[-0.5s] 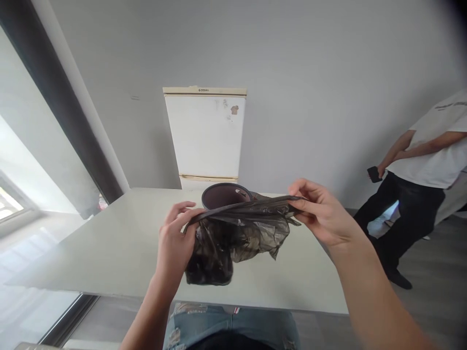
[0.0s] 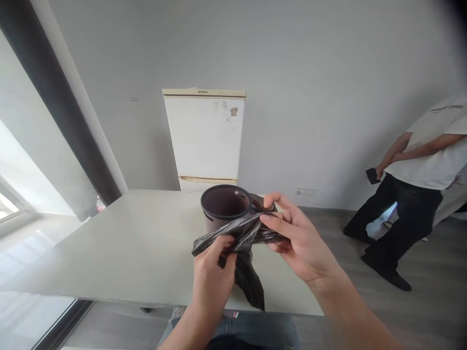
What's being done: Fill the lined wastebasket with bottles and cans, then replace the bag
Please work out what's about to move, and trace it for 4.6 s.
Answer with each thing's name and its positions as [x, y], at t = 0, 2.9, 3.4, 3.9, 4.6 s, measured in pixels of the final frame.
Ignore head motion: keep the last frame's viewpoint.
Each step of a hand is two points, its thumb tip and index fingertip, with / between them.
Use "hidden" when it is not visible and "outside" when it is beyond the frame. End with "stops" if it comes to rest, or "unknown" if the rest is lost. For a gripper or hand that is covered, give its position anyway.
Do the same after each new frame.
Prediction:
thin black bin liner: [239, 243] [240, 230] [230, 230] [233, 230] [226, 216]
left hand: [231, 250]/[236, 242] [193, 245]/[197, 247] [167, 223]/[170, 221] [166, 221]/[171, 218] [215, 218]/[224, 209]

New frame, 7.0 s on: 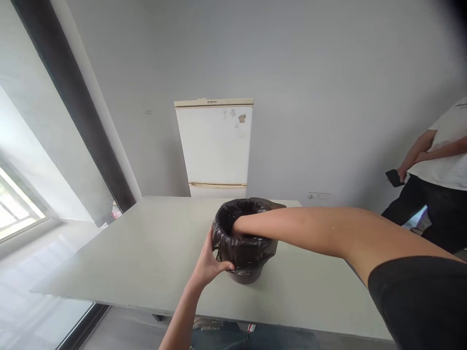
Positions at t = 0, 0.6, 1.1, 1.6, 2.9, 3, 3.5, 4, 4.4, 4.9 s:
thin black bin liner: [245, 233] [246, 232] [247, 234] [246, 234] [234, 216] stops
small mauve wastebasket: [245, 246] [245, 246] [247, 244] [246, 243] [234, 225] stops
black bag of bottles and cans: [288, 230] [288, 230] [288, 230] [288, 230] [277, 214] [276, 215] [285, 222] [310, 243] [308, 251] [303, 254]
left hand: [235, 265]/[213, 223] [237, 262]/[213, 222] [236, 265]/[215, 226] [236, 267]/[226, 242] [229, 256]/[225, 259] [242, 264]/[242, 270] [273, 275]/[279, 274] [287, 234]/[296, 233] [291, 237]/[299, 234] [290, 239]/[298, 238]

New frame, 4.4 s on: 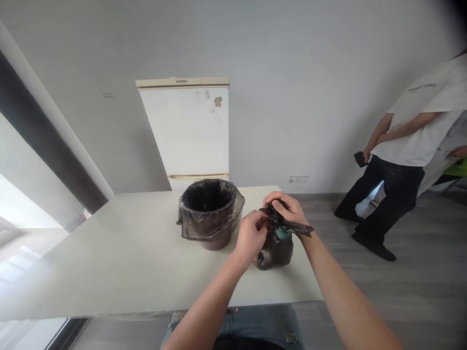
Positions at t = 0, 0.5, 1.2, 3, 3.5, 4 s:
black bag of bottles and cans: [276, 241] [272, 243] [276, 241] [281, 242] [275, 246] [275, 251]
left hand: [265, 226]/[272, 222] [263, 228]/[270, 226] [244, 231]/[253, 230] [259, 244]/[270, 236] [247, 238]/[248, 234] [253, 239]/[252, 240]
right hand: [274, 202]/[269, 204] [277, 232]/[272, 224] [298, 215]/[298, 213] [305, 196]/[297, 200] [301, 206]/[288, 207] [288, 228]/[288, 229]

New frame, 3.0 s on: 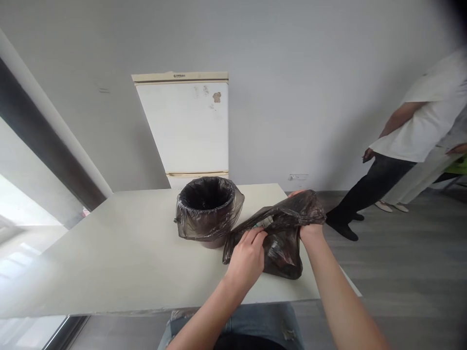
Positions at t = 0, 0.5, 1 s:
black bag of bottles and cans: [279, 241] [274, 244] [274, 250]
left hand: [257, 243]/[268, 234] [246, 236]/[246, 232] [252, 238]/[251, 238]
right hand: [304, 195]/[297, 198] [301, 204]/[287, 205] [287, 226]/[287, 228]

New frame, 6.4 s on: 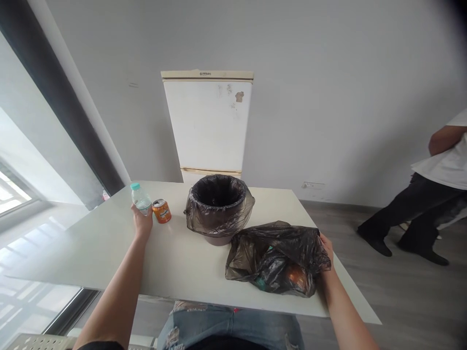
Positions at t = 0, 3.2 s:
green drink can: [269, 261] [281, 260]
left hand: [153, 206]/[139, 202] [288, 272]/[274, 254]

